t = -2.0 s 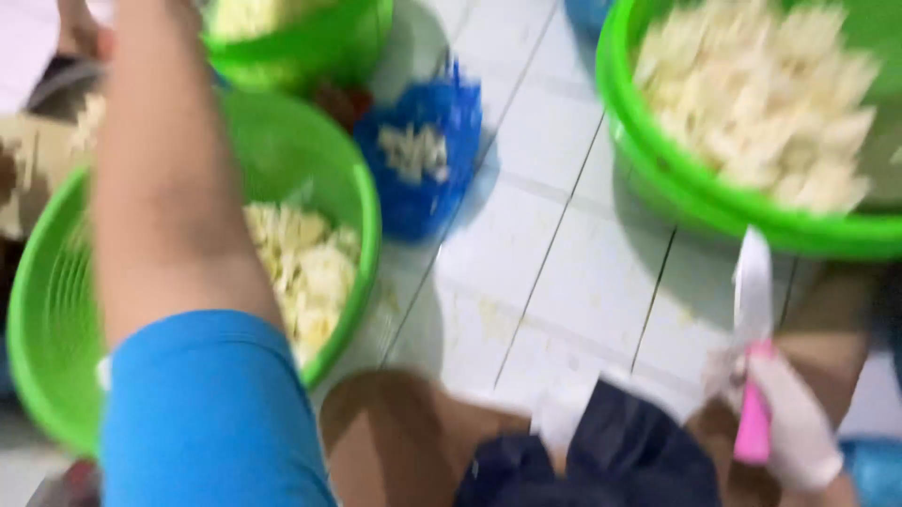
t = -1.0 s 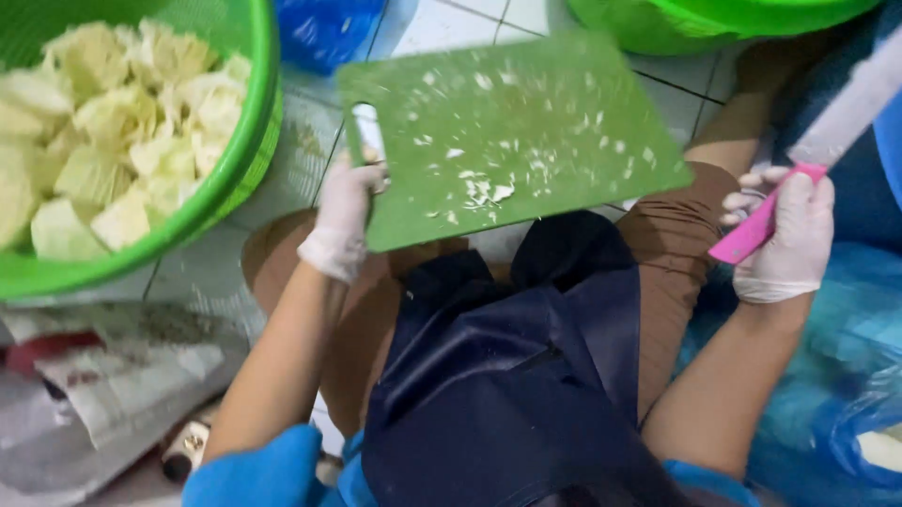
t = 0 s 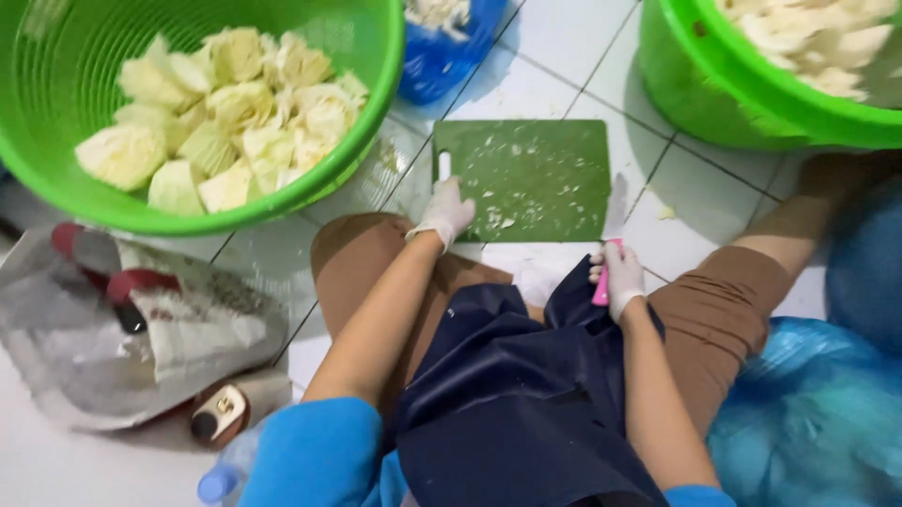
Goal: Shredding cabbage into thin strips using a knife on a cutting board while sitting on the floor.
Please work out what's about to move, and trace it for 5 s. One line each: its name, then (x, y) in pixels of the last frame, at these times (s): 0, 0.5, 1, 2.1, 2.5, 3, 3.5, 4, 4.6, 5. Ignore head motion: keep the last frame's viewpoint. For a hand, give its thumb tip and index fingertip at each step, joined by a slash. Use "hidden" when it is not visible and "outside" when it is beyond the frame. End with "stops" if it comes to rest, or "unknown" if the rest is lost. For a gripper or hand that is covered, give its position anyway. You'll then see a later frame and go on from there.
pink-handled knife: (610, 241) (610, 237) (602, 251) (595, 254) (572, 255) (584, 166) (568, 204) stops
cabbage wedge: hidden hidden hidden hidden hidden hidden hidden hidden (334, 114) (301, 82)
left hand: (470, 202)/(460, 186) (467, 225)/(460, 217) (467, 209)/(472, 188) (540, 336)/(540, 335) (539, 344)/(541, 348) (482, 215)/(505, 203) (253, 122)/(252, 82) (316, 142)/(329, 97) (322, 153)/(342, 91) (297, 83)/(291, 54)
right hand: (609, 243)/(605, 251) (605, 243)/(597, 252) (603, 249)/(597, 256) (582, 283)/(586, 285) (564, 293)/(575, 280) (578, 206)/(591, 204) (564, 238)/(580, 233) (567, 243)/(583, 237) (567, 243)/(584, 236) (569, 237)/(586, 229)

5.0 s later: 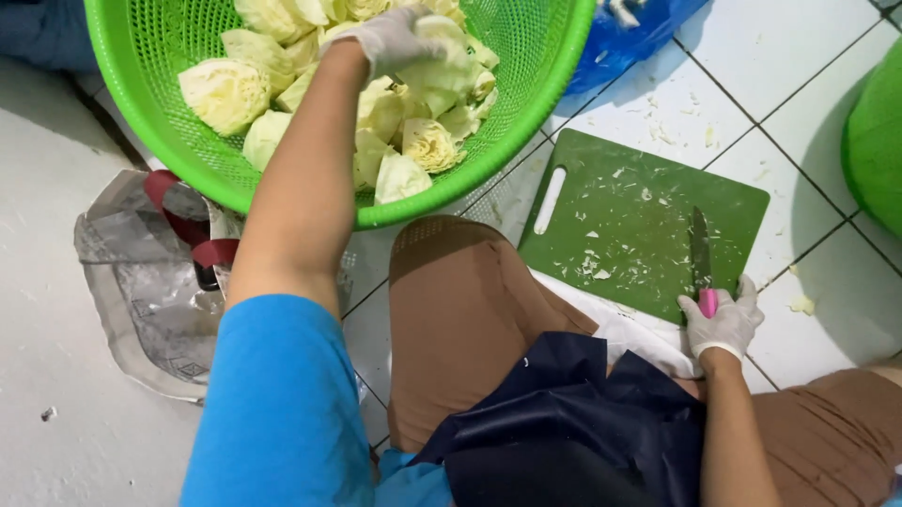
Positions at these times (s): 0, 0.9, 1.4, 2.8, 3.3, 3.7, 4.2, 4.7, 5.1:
pink-handled knife: (702, 265) (690, 239) (744, 271) (730, 269) (652, 271) (649, 270) (646, 279) (650, 272) (645, 257)
cabbage wedge: (440, 59) (636, 261) (619, 256) (631, 245) (632, 250) (636, 235) (667, 230) (656, 230) (652, 237)
left hand: (436, 61)/(436, 23) (649, 251)/(624, 242) (625, 237)/(601, 233) (609, 264)/(637, 181) (611, 279)/(630, 197) (611, 230)/(637, 204) (682, 250)/(670, 198) (661, 225)/(665, 202) (653, 231)/(655, 205)
right hand: (683, 302)/(706, 297) (659, 280)/(687, 277) (710, 288)/(723, 291) (719, 303)/(719, 294) (653, 304)/(655, 302) (648, 306)/(651, 309) (645, 307)/(646, 315) (643, 313)/(647, 326) (640, 296)/(645, 297)

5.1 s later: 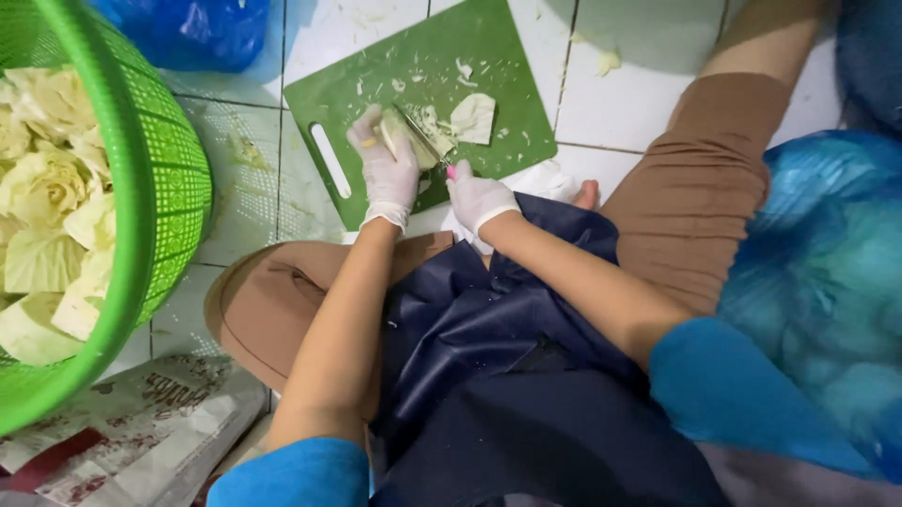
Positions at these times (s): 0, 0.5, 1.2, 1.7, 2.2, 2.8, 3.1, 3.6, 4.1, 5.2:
pink-handled knife: (430, 149) (433, 161) (434, 159) (429, 164) (423, 163) (425, 158) (434, 142) (413, 194) (451, 142) (427, 165)
cabbage wedge: (403, 138) (400, 142) (401, 146) (400, 151) (399, 153) (392, 154) (394, 159) (320, 142) (327, 137) (407, 154)
pile of shredded cabbage: (435, 132) (435, 132) (435, 132) (435, 132) (435, 132) (435, 132) (435, 132) (435, 132) (429, 106) (438, 114)
left hand: (399, 132)/(378, 109) (397, 135)/(380, 114) (402, 130)/(384, 117) (398, 133)/(381, 125) (397, 135)/(379, 127) (390, 146)/(369, 134) (378, 146)/(353, 146) (291, 131)/(278, 130) (298, 132)/(290, 129) (392, 134)/(379, 124)
right hand: (452, 186)/(463, 179) (453, 195)/(462, 188) (447, 188)/(459, 185) (447, 198)/(465, 189) (441, 190)/(462, 179) (446, 186)/(464, 179) (450, 180)/(472, 166) (447, 211)/(461, 200) (486, 152)/(500, 136) (442, 197)/(461, 194)

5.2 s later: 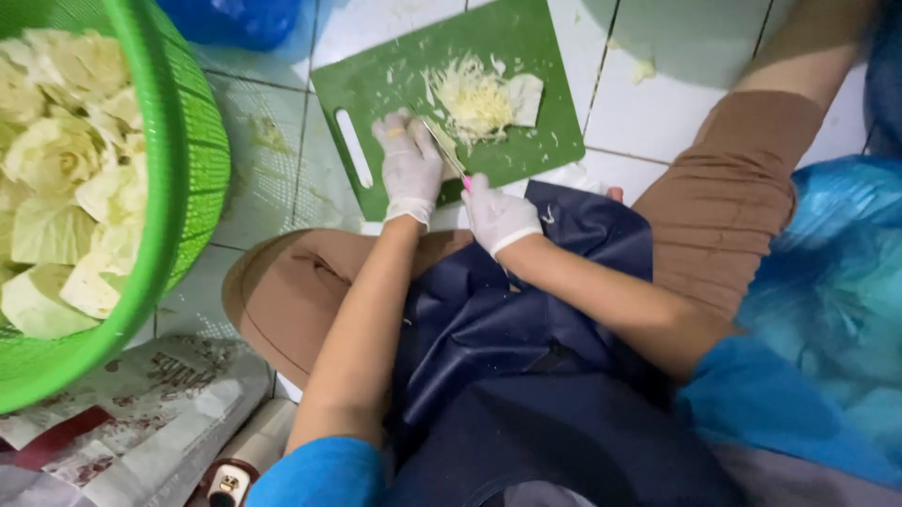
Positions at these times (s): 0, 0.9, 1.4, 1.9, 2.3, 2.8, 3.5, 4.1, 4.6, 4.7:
cabbage wedge: (433, 149) (433, 165) (431, 160) (430, 147) (438, 156) (428, 159) (426, 156) (406, 142) (423, 145) (426, 142)
left hand: (420, 128)/(407, 116) (418, 147)/(410, 130) (417, 146)/(410, 145) (426, 134)/(407, 119) (428, 139)/(412, 126) (409, 139)/(412, 136) (410, 139)/(396, 125) (421, 174)/(387, 135) (419, 167)/(405, 138) (418, 172)/(404, 138)
right hand: (464, 196)/(482, 195) (464, 195)/(481, 192) (469, 196)/(485, 194) (464, 178)/(473, 179) (476, 204)/(488, 201) (467, 200)/(487, 199) (468, 174)/(483, 173) (470, 190)/(488, 183) (468, 205)/(485, 199) (476, 202)/(485, 196)

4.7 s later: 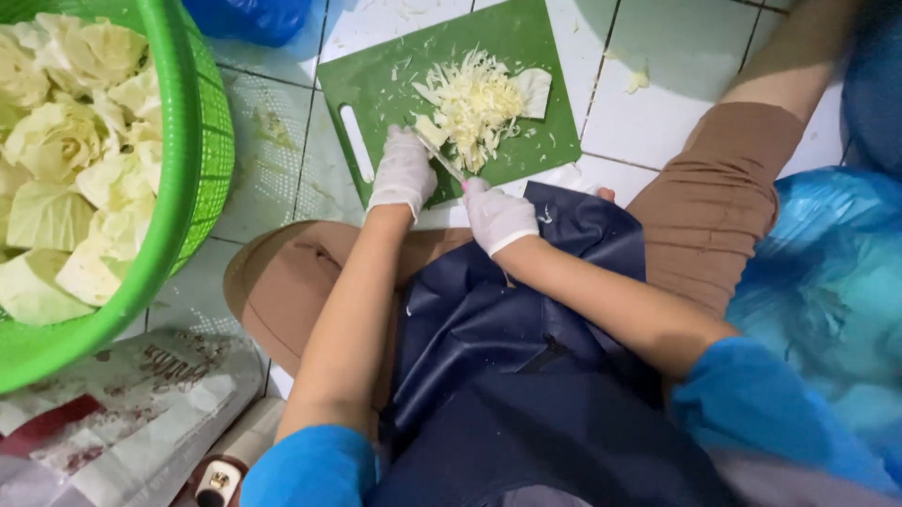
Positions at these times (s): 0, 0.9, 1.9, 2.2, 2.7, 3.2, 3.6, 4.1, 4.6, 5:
pink-handled knife: (447, 163) (445, 159) (436, 164) (447, 150) (429, 171) (439, 164) (435, 191) (426, 177) (424, 153) (425, 181)
cabbage wedge: (427, 135) (420, 142) (417, 157) (418, 154) (415, 163) (417, 157) (410, 166) (413, 164) (408, 161) (409, 156)
left hand: (418, 164)/(406, 130) (419, 175)/(408, 148) (409, 177)/(394, 148) (411, 168)/(395, 154) (411, 169)/(401, 151) (401, 158)/(401, 153) (399, 163)/(402, 169) (409, 160)/(409, 164) (399, 163)/(399, 164) (400, 161)/(403, 166)
right hand: (476, 195)/(484, 190) (463, 188)/(473, 182) (467, 196)/(468, 190) (463, 188)/(479, 187) (456, 213)/(464, 200) (452, 195)/(472, 190) (444, 214)/(466, 216) (461, 211)/(464, 208) (443, 186)/(461, 180) (452, 224)/(461, 207)

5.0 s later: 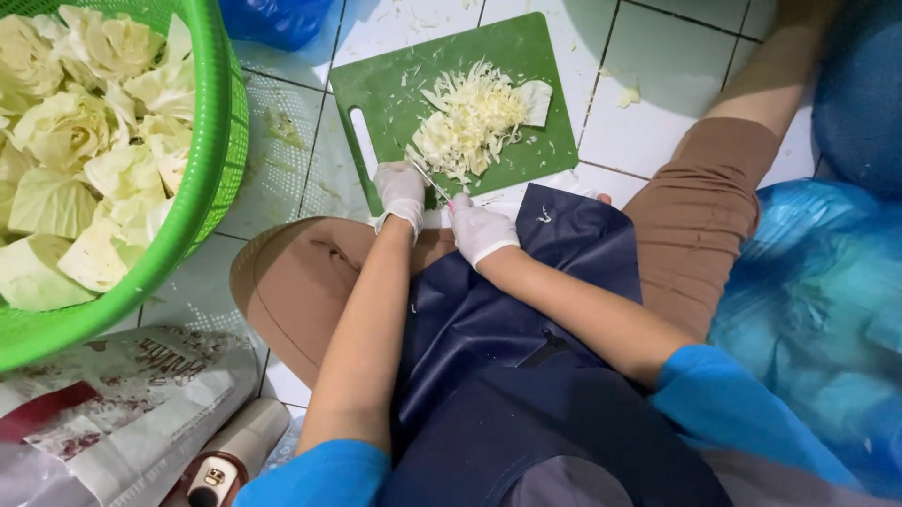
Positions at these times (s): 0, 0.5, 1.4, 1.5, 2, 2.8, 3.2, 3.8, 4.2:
pink-handled knife: (433, 184) (447, 157) (573, 85) (571, 97) (549, 69) (479, 84) (427, 184) (476, 134) (491, 166)
green cutting board: (454, 115) (454, 115) (453, 97) (453, 114) stops
small cabbage leaf piece: (534, 103) (534, 103) (534, 103) (534, 103) (534, 103) (470, 111) (351, 82) (390, 121) (390, 121)
pile of shredded cabbage: (469, 120) (469, 120) (469, 120) (469, 120) (469, 120) (469, 120) (469, 120) (492, 94) (488, 102)
left hand: (405, 166)/(406, 172) (413, 169)/(411, 174) (424, 159)/(398, 140) (432, 173)/(409, 155) (427, 147)/(416, 142) (456, 114)/(463, 97) (343, 78)/(354, 74) (388, 115)/(392, 117) (386, 119)/(375, 112)
right hand: (457, 228)/(466, 212) (463, 190)/(479, 192) (567, 133)/(582, 132) (573, 128)/(584, 124) (545, 110)/(567, 100) (477, 135)/(481, 117) (462, 201)/(473, 199) (498, 159)/(513, 156) (521, 172)/(529, 163)

